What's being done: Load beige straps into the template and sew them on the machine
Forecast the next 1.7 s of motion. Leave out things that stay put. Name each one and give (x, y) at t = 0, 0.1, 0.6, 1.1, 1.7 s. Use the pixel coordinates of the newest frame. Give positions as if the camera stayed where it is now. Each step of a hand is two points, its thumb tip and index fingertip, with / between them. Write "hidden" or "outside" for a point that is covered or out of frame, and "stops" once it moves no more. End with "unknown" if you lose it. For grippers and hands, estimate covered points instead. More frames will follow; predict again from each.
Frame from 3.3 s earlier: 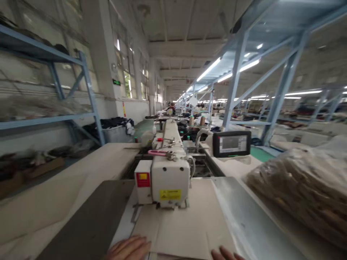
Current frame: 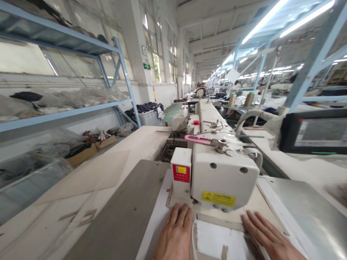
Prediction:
plain beige strap: (192, 247) (194, 247) outside outside outside
left hand: (187, 240)/(192, 211) (184, 241)/(191, 211) (192, 225)/(201, 212) (188, 231)/(199, 209) (180, 227)/(196, 210)

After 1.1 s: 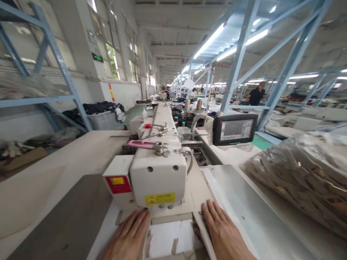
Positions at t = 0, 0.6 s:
plain beige strap: (205, 238) (207, 246)
left hand: (139, 245)/(150, 216) (130, 245)/(150, 217)
right hand: (208, 231)/(201, 206) (214, 226)/(195, 208)

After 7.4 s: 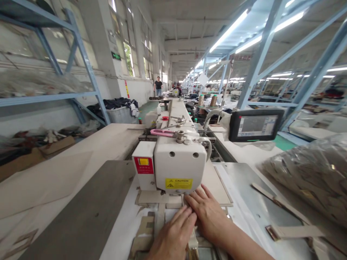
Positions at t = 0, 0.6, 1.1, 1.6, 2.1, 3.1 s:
beige strap with buckle: (190, 235) (192, 238) (192, 236) (193, 239) (193, 239) (186, 246)
left hand: (179, 233)/(196, 214) (181, 226)/(194, 214) (187, 226)/(194, 210) (186, 223)/(193, 210) (184, 223)/(193, 212) (177, 240)/(188, 222)
right hand: (193, 216)/(182, 199) (188, 211)/(179, 199) (188, 201)/(182, 202) (186, 202)/(183, 205) (187, 203)/(185, 205) (189, 209)/(183, 205)

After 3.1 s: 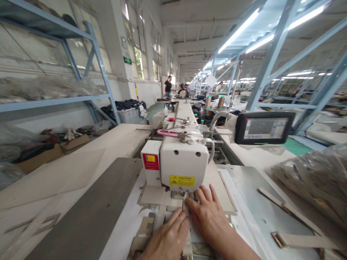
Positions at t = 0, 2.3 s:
beige fabric panel: (198, 188) (180, 219)
plain beige strap: (160, 219) (189, 244)
beige strap with buckle: (188, 242) outside
left hand: (179, 235)/(190, 220) outside/(189, 258)
right hand: (192, 208)/(186, 204) (215, 242)/(217, 251)

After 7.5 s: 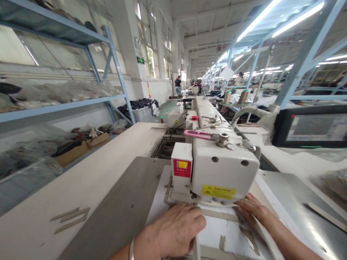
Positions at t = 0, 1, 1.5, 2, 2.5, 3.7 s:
plain beige strap: (196, 246) (190, 241) (189, 240) (185, 238) (189, 233) (187, 234)
left hand: (195, 235)/(198, 232) (186, 234)/(189, 208) (181, 240)/(189, 206) (190, 227)/(197, 205) (180, 216)/(197, 205) (180, 220)/(196, 204)
right hand: (239, 208)/(228, 199) (232, 213)/(223, 206) (232, 215)/(223, 209) (229, 213)/(219, 204) (251, 233)/(230, 209) (256, 231)/(239, 208)

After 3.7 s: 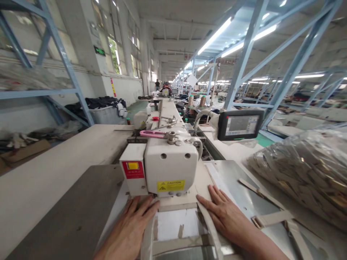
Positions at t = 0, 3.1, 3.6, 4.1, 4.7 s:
beige fabric panel: (176, 199) (189, 187) (187, 185) stops
plain beige strap: (147, 238) (152, 220) stops
beige strap with buckle: (263, 196) hidden (170, 212) (172, 209) (177, 227)
right hand: (208, 212)/(197, 197) (184, 206)/(180, 211) (179, 198)/(175, 202) (180, 197)/(178, 201) (182, 215)/(178, 214)

